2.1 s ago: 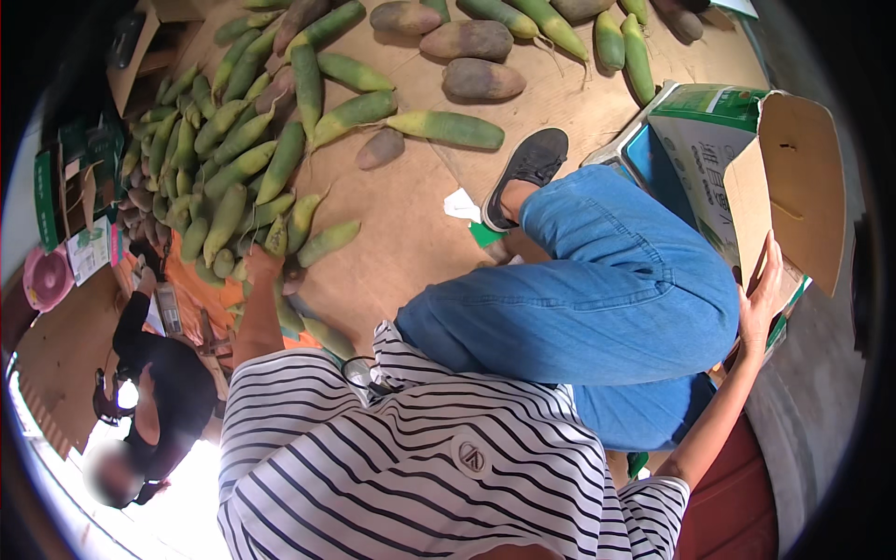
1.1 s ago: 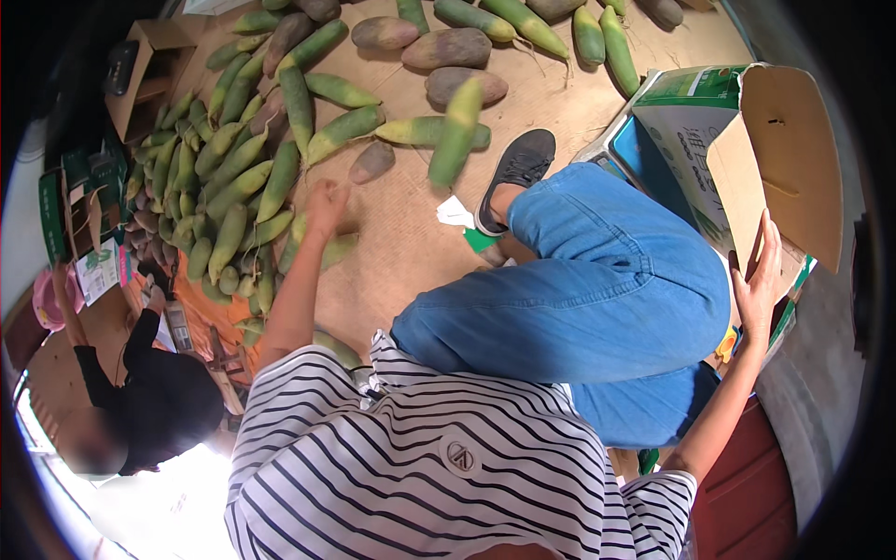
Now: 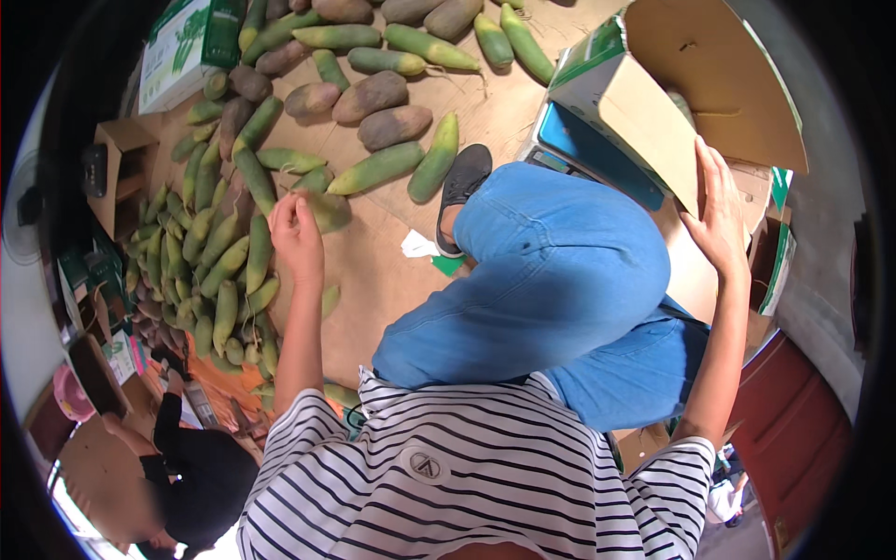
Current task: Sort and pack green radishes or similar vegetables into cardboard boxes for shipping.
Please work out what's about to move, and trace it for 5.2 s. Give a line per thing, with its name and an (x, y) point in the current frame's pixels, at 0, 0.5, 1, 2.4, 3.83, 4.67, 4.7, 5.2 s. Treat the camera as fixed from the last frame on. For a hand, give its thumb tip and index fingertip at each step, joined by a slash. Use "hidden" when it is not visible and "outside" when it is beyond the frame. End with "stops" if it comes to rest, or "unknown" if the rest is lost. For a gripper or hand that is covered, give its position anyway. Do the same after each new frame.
green radish with dark blemishes: (434, 158) (434, 158) (434, 158) (434, 158) (421, 148) outside outside (539, 97)
green radish with thin root: (322, 210) (758, 84) (696, 114) stops
green radish: (311, 183) (311, 183) (311, 183) (305, 180) (712, 142) stops
right hand: (691, 209)/(701, 141) (678, 209)/(693, 139) (679, 208)/(695, 140) (672, 194)/(691, 133) (669, 199)/(692, 136) (665, 180)/(678, 126) (665, 180)/(678, 126) (654, 177)/(671, 122)

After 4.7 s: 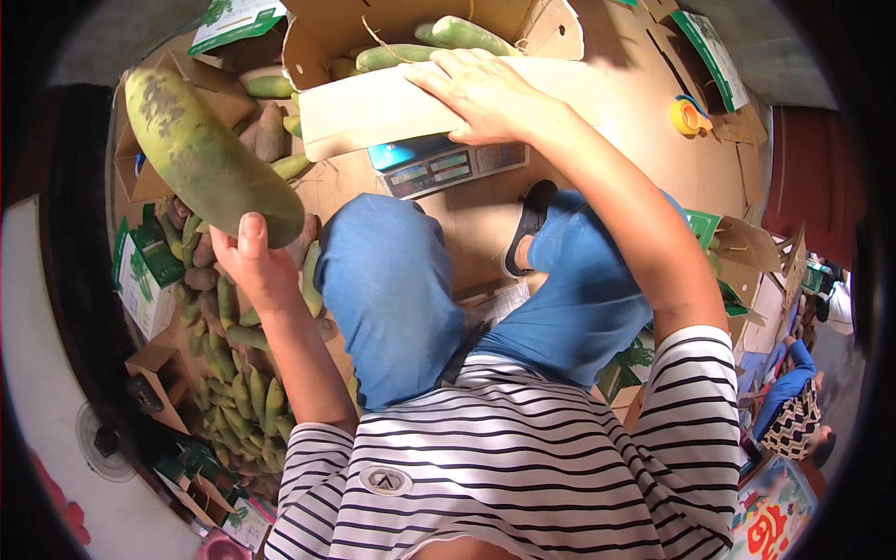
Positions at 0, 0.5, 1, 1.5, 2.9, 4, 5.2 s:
green radish with dark blemishes: (213, 157) (346, 148) stops
green and white cardboard box: (434, 59) (434, 59) (421, 52) (418, 32) (436, 36) (647, 112) hidden
blue digital scale: (444, 161) (444, 161) (444, 161) (444, 161) (444, 161) (444, 161) (449, 98)
left hand: (246, 219)/(233, 179) (215, 213)/(184, 208) (444, 61)/(402, 6) (395, 58)/(390, 43) (427, 69)/(414, 62) (701, 161)/(700, 159) (518, 152)/(518, 143)
right hand: (456, 116)/(414, 71) (450, 122)/(410, 73) (468, 95)/(451, 74) (435, 61)/(445, 47) outside (728, 89)/(737, 94) outside/(550, 7)

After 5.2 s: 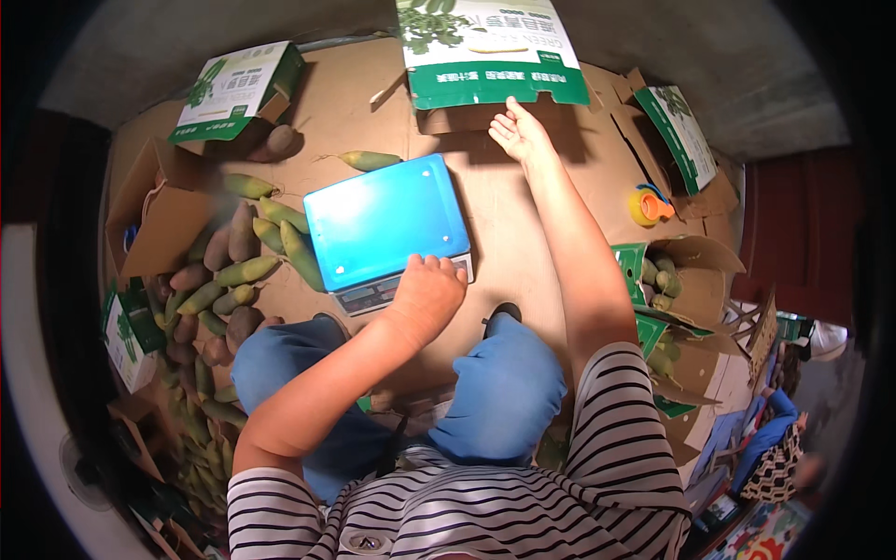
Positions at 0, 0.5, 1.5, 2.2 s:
green and white cardboard box: (487, 59) (497, 53) (328, 223) (329, 232)
blue digital scale: (388, 231) (364, 237) (355, 301) (355, 301)
left hand: (445, 291)/(446, 282) (460, 293)/(459, 287) (439, 289)/(442, 271) (460, 336)/(455, 320)
right hand: (508, 95)/(504, 109) (541, 39)/(543, 44) (472, 244)/(448, 234) (439, 279)/(378, 243)

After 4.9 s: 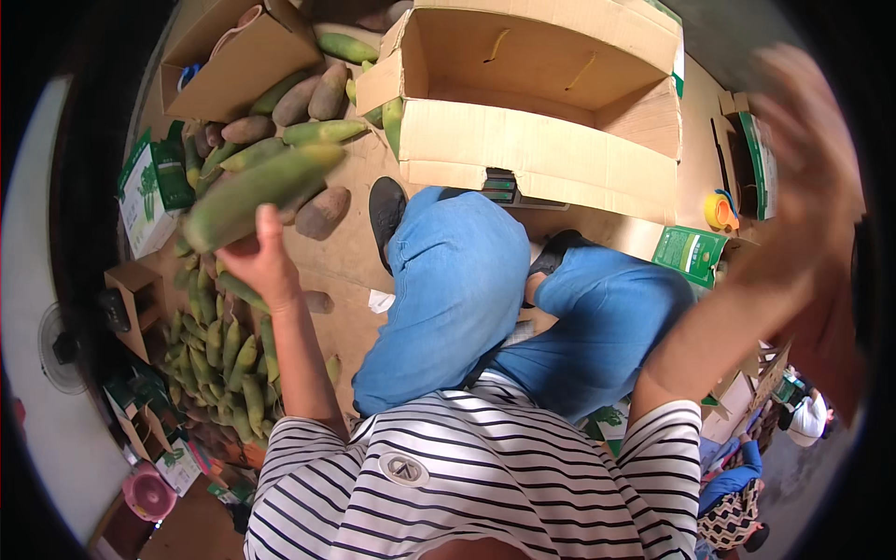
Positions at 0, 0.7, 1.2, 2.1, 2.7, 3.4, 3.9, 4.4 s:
long green radish: (263, 193) (529, 76) (489, 122) stops
large purple-brown radish: (323, 211) (323, 211) (323, 211) (339, 219) (328, 209) (469, 126) (469, 126) hidden
green and white cardboard box: (535, 95) (519, 91) (518, 98) (526, 99) (517, 101) (517, 96) (530, 96) (534, 95)
left hand: (269, 209)/(229, 201) (515, 100)/(518, 55) (323, 120)/(318, 105) (348, 239)/(320, 230) (321, 229)/(325, 224) (461, 89)/(434, 38) (375, 291)/(366, 272) (307, 305)/(305, 313)

